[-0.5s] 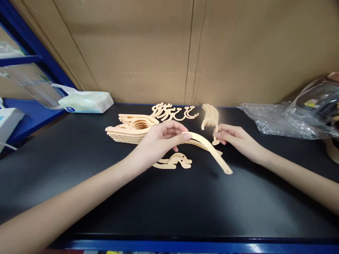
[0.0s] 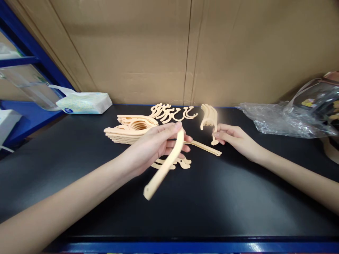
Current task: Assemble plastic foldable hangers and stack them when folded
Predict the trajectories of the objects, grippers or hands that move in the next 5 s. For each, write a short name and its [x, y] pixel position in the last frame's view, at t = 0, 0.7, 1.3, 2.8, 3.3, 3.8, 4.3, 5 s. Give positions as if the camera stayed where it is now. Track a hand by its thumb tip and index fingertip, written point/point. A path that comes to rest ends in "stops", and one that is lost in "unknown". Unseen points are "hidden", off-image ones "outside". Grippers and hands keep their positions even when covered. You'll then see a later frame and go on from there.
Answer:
beige plastic hanger hook: [215, 128] [217, 129] [216, 130] [216, 131] [194, 122] [189, 126] [182, 124] [186, 130]
long curved beige hanger arm: [171, 159] [173, 151] [183, 153] [179, 155] [177, 156] [169, 164] [164, 168] [165, 166]
left hand: [184, 125]/[186, 139] [199, 160]/[189, 163] [202, 161]/[203, 156] [200, 160]/[201, 153] [192, 158]/[192, 153] [192, 142]/[190, 155] [187, 142]/[187, 148] [190, 144]/[190, 150]
right hand: [212, 133]/[216, 140] [214, 138]/[218, 141] [213, 142]/[214, 137] [209, 149]/[216, 142] [207, 151]/[204, 145] [206, 151]/[201, 143] [217, 141]/[209, 146] [206, 154]/[210, 151]

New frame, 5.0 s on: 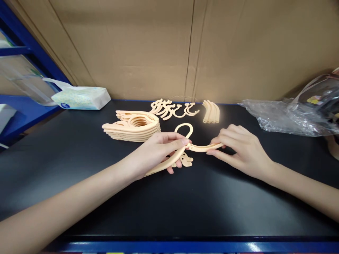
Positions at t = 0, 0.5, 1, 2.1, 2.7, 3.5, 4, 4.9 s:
beige plastic hanger hook: [189, 126] [190, 125] [192, 125] [199, 134] [205, 134] [216, 128] [213, 131] [209, 136]
long curved beige hanger arm: [166, 164] [165, 170] [167, 168] [161, 168] [161, 164] [207, 158] [205, 154] [211, 150]
long curved beige hanger arm: [209, 147] [209, 150] [210, 156] [212, 160] [213, 138] [217, 125] [214, 129] [210, 132]
left hand: [192, 141]/[192, 148] [197, 145]/[191, 150] [199, 152]/[187, 152] [198, 154]/[194, 162] [201, 164]/[192, 163] [196, 159]/[195, 151] [192, 150]/[196, 147] [190, 166]/[192, 158]
right hand: [209, 151]/[213, 148] [208, 154]/[213, 149] [210, 160]/[215, 158] [213, 163]/[220, 163] [217, 153]/[219, 135] [221, 138]/[224, 143] [218, 141]/[215, 133] [219, 134]/[213, 133]

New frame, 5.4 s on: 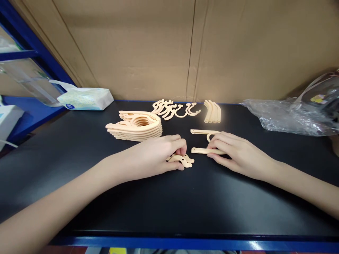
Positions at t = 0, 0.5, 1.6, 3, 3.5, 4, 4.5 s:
beige plastic hanger hook: [210, 136] [220, 127] [221, 129] [220, 130] [217, 133] [215, 134] [214, 132]
long curved beige hanger arm: [210, 151] [216, 148] [216, 156] [216, 153] [214, 156] stops
long curved beige hanger arm: [211, 132] [222, 125] [224, 125] [224, 123] [221, 128] [220, 129] [218, 127]
short notched beige hanger extension: [176, 157] [181, 145] [189, 154] [190, 153] [193, 156] [191, 158] [190, 157]
left hand: [184, 167]/[181, 160] [192, 148]/[192, 154] [202, 161]/[184, 163] [198, 158]/[184, 159] [197, 160]/[183, 157] [196, 160]/[182, 157] [196, 161]/[185, 157]
right hand: [210, 155]/[209, 154] [217, 152]/[215, 150] [213, 159]/[210, 153] [210, 157]/[209, 151] [210, 161]/[209, 156] stops

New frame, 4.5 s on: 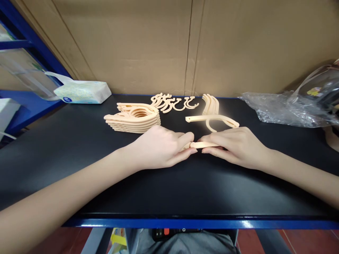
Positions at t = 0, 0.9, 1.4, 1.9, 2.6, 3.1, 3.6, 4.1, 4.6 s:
beige plastic hanger hook: [210, 122] [205, 114] [207, 117] [215, 112] [214, 113] [214, 113] [207, 120] [200, 131] [197, 133]
long curved beige hanger arm: [208, 145] [208, 142] [207, 142] [204, 143] [200, 146] [200, 145] [200, 144] [199, 145] [192, 147]
long curved beige hanger arm: [214, 117] [207, 110] [208, 112] [217, 107] [217, 107] [218, 108] [209, 119] [204, 129] [202, 133]
short notched beige hanger extension: [186, 146] [176, 147] [186, 124] [191, 124] [196, 134] [198, 140] [200, 142] [195, 137] [188, 134]
short notched beige hanger extension: [185, 147] [185, 147] [185, 147] [185, 147] [185, 147] [185, 147] [185, 147] [185, 147] [179, 170]
left hand: [193, 149]/[182, 147] [176, 149]/[179, 149] [178, 140]/[189, 140] [176, 140]/[185, 143] [186, 146]/[191, 140] [182, 144]/[192, 141] [183, 140]/[192, 139] [187, 139]/[185, 137] [190, 159]/[189, 158]
right hand: [205, 151]/[202, 144] [217, 123]/[208, 121] [218, 124]/[210, 123] [220, 123]/[218, 125] [217, 126]/[221, 131] [215, 128]/[219, 130] [212, 134]/[207, 129] [207, 142]/[202, 138] [205, 147]/[199, 141]

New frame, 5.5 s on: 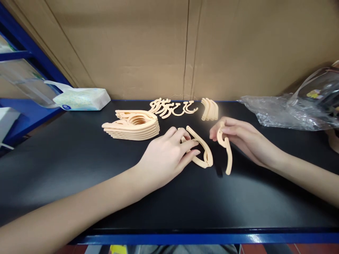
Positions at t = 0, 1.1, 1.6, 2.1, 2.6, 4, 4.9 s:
long curved beige hanger arm: [194, 158] [176, 133] [170, 136] [171, 136] [172, 136] [176, 138] [183, 135]
long curved beige hanger arm: [203, 143] [190, 164] [191, 152] [190, 152] [192, 154] [194, 159] [196, 163]
short notched beige hanger extension: [227, 147] [218, 140] [219, 146] [219, 145] [221, 146] [219, 154] [222, 161]
left hand: [197, 151]/[196, 148] [202, 169]/[196, 158] [198, 157]/[191, 158] [200, 156]/[191, 157] [201, 159]/[196, 157] [200, 165]/[198, 164] [201, 165]/[199, 161]
right hand: [217, 129]/[220, 137] [212, 143]/[202, 139] [212, 140]/[218, 149] [210, 147]/[217, 157] [208, 152]/[217, 161] [209, 157]/[223, 161] [212, 163]/[219, 164]

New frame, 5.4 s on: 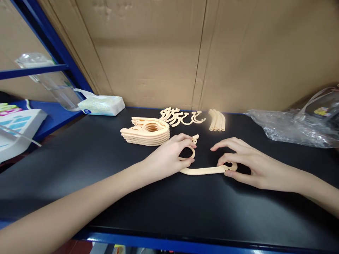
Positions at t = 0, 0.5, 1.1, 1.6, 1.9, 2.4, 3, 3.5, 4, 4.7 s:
beige plastic hanger hook: [193, 151] [195, 149] [197, 147] [203, 155] [208, 157] [212, 159] [207, 159] [208, 148] stops
long curved beige hanger arm: [185, 141] [186, 140] [187, 139] [190, 145] [189, 160] [198, 170] [202, 179] [209, 171] stops
long curved beige hanger arm: [203, 171] [203, 170] [204, 177] [206, 168] [212, 167] [221, 168] [215, 160] [214, 145] stops
short notched beige hanger extension: [194, 140] [194, 140] [195, 138] [199, 144] [200, 145] [200, 160] [194, 168] [195, 161] stops
short notched beige hanger extension: [233, 165] [223, 152] [208, 171] [202, 164] [206, 167] [216, 168] [208, 158] [202, 147] stops
left hand: [193, 159]/[198, 152] [196, 159]/[196, 150] [197, 155]/[200, 145] [197, 157]/[204, 153] [186, 155]/[206, 153] [195, 169]/[209, 162] [208, 189]/[210, 148] [206, 181]/[207, 141] [200, 169]/[207, 143] [199, 172]/[208, 141]
right hand: [227, 173]/[222, 173] [226, 163]/[217, 158] [223, 182]/[206, 176] [225, 163]/[209, 162] [225, 158]/[211, 158] [222, 157]/[210, 155] [218, 161]/[214, 155] [221, 158]/[228, 167] [220, 158]/[229, 166] [227, 148]/[223, 164]

